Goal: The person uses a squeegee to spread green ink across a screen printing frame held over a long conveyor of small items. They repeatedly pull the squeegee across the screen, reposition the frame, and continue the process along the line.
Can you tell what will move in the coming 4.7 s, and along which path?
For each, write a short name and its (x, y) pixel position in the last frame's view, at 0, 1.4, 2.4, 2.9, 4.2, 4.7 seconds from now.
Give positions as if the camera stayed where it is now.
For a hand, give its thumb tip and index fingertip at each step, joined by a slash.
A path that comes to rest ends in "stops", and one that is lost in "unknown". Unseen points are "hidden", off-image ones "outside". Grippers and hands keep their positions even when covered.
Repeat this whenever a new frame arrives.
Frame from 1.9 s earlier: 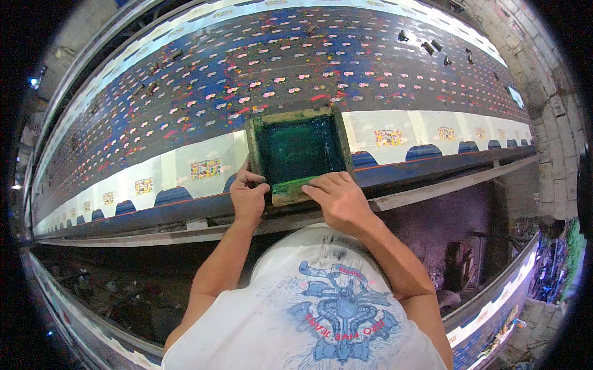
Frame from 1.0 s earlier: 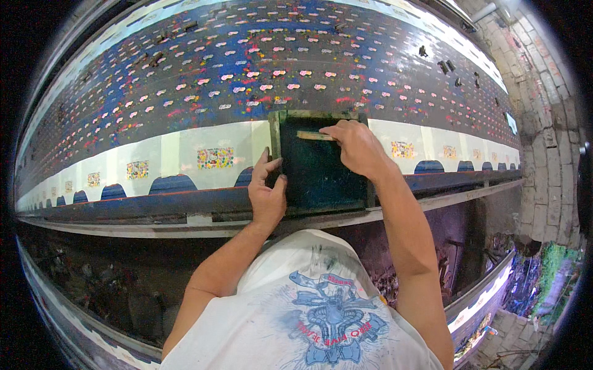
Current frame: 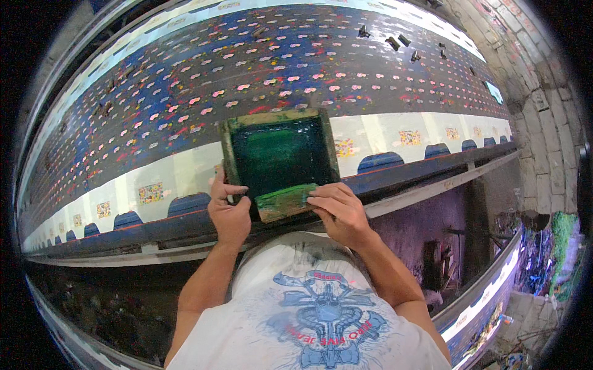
square wooden printing screen with green ink: (281, 163) (336, 158) (340, 157) (384, 143) (403, 147) (408, 147)
green-stained wooden squeegee: (287, 202) (344, 156) (344, 194) (391, 177) (422, 172) (409, 124)
left hand: (245, 198)/(244, 190) (296, 174)/(289, 160) (300, 187)/(299, 167) (349, 172)/(350, 160) (379, 170)/(378, 160) (381, 163)/(382, 155)
right hand: (315, 208)/(312, 199) (365, 152)/(350, 148) (364, 200)/(354, 189) (410, 183)/(417, 171) (436, 171)/(428, 166) (425, 127)/(412, 120)

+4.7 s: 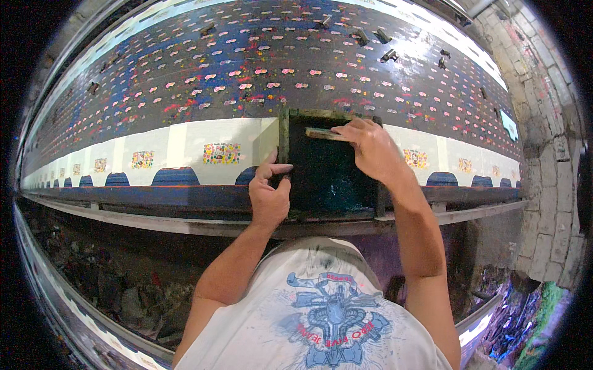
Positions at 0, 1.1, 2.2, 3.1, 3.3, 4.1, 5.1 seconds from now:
square wooden printing screen with green ink: (332, 165) (365, 151) (412, 163) (416, 164) (413, 164) (411, 169) (448, 166)
green-stained wooden squeegee: (331, 135) (363, 193) (414, 195) (420, 197) (411, 196) (416, 149) (453, 195)
left hand: (287, 177)/(289, 168) (317, 178)/(319, 166) (371, 183)/(371, 175) (371, 180)/(369, 172) (370, 180)/(369, 173) (377, 185)/(381, 181) (413, 181)/(417, 177)
right hand: (357, 141)/(337, 130) (385, 205)/(396, 192) (427, 206)/(434, 196) (431, 203)/(434, 194) (427, 204)/(421, 193) (435, 153)/(422, 144) (461, 202)/(462, 195)

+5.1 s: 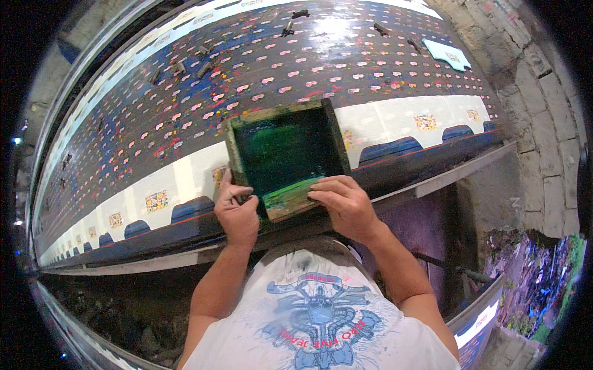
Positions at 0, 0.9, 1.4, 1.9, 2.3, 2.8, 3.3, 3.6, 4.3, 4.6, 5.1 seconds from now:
square wooden printing screen with green ink: (287, 159) (341, 148) (340, 151) (338, 154) (340, 155) (339, 152) (359, 142) (413, 130) (434, 127) stops
green-stained wooden squeegee: (296, 199) (348, 182) (345, 186) (336, 144) (328, 128) (342, 189) (365, 180) (418, 165) (441, 155) (441, 153) (438, 157)
left hand: (251, 195)/(249, 191) (295, 188)/(292, 182) (299, 189)/(293, 185) (300, 181)/(296, 171) (300, 179)/(294, 164) (303, 183)/(294, 161) (314, 179)/(311, 165) (374, 161)/(374, 148) (392, 158)/(392, 146) (392, 159)/(392, 149) (395, 159)/(395, 154)
right hand: (324, 202)/(314, 194) (376, 185)/(369, 177) (363, 192)/(355, 182) (359, 140)/(345, 139) (354, 127)/(335, 121) (365, 197)/(349, 184) (385, 184)/(384, 176) (433, 171)/(432, 163) (455, 163)/(454, 155) (456, 160)/(453, 151) (451, 162)/(443, 153)

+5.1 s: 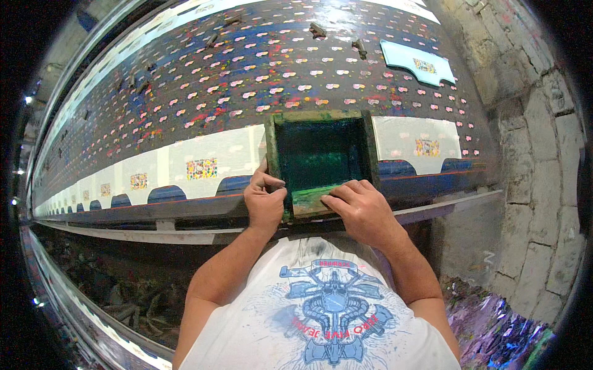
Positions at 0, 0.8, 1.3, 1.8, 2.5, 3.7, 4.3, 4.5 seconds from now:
green-stained wooden squeegee: (318, 202) (320, 158) (315, 144) (315, 151) (317, 137) (314, 145) (319, 201) (319, 199)
left hand: (283, 189)/(278, 185) (260, 148)/(254, 142) (234, 81)/(227, 81) (223, 101)/(224, 100) (236, 83)/(205, 72) (241, 109)/(245, 88) (247, 163)/(247, 153) (283, 174)/(276, 150)
right hand: (340, 211)/(328, 198) (344, 156)/(331, 149) (343, 147)/(325, 137) (341, 158)/(325, 146) (345, 143)/(327, 133) (344, 150)/(327, 139) (345, 212)/(328, 196) (346, 211)/(330, 195)

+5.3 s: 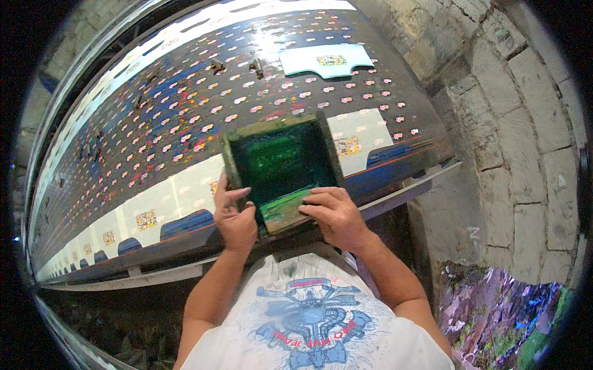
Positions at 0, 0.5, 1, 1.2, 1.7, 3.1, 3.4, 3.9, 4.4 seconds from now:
square wooden printing screen with green ink: (283, 173) (346, 158) (349, 155) (350, 154) (346, 158) (349, 154) (346, 147) (323, 231) (394, 274)
green-stained wooden squeegee: (289, 212) (354, 190) (358, 186) (358, 183) (358, 188) (358, 186) (358, 185) (364, 250) (421, 263)
left hand: (249, 205)/(247, 191) (308, 185)/(308, 172) (308, 188)/(306, 176) (312, 186)/(311, 177) (314, 186)/(314, 181) (316, 182)/(305, 157) (312, 184)/(313, 176) (315, 309)/(309, 301) (406, 321)/(406, 317)
right hand: (319, 217)/(304, 207) (378, 196)/(369, 188) (381, 192)/(371, 182) (381, 188)/(371, 179) (380, 187)/(367, 181) (384, 166)/(392, 143) (393, 162)/(393, 133) (393, 215)/(361, 197) (434, 229)/(409, 232)

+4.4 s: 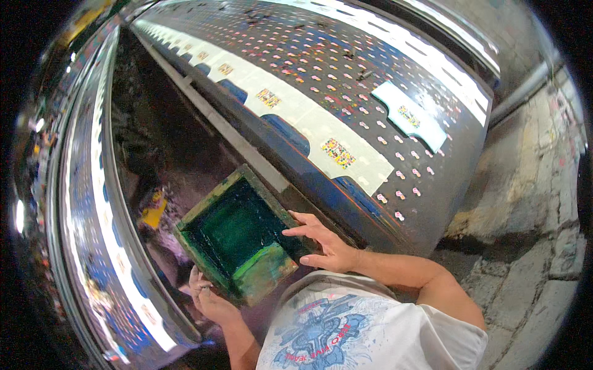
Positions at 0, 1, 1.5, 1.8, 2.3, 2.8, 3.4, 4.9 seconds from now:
square wooden printing screen with green ink: (241, 235) (336, 265) (383, 233) (410, 199) (430, 159) (447, 131) (462, 107) (484, 82)
green-stained wooden squeegee: (264, 273) (360, 294) (406, 259) (426, 232) (447, 192) (463, 159) (473, 133) (494, 96)
left hand: (205, 286)/(208, 285) (301, 313)/(302, 316) (359, 298)/(348, 290) (388, 257)/(363, 244) (425, 203)/(403, 189) (451, 161)/(430, 150) (464, 120)/(447, 110) (482, 89)/(472, 84)
right hand: (300, 264)/(285, 232) (405, 252)/(391, 226) (418, 197)/(402, 191) (443, 177)/(431, 167) (456, 146)/(442, 139) (465, 124)/(453, 120) (478, 111)/(469, 111) (496, 84)/(489, 80)

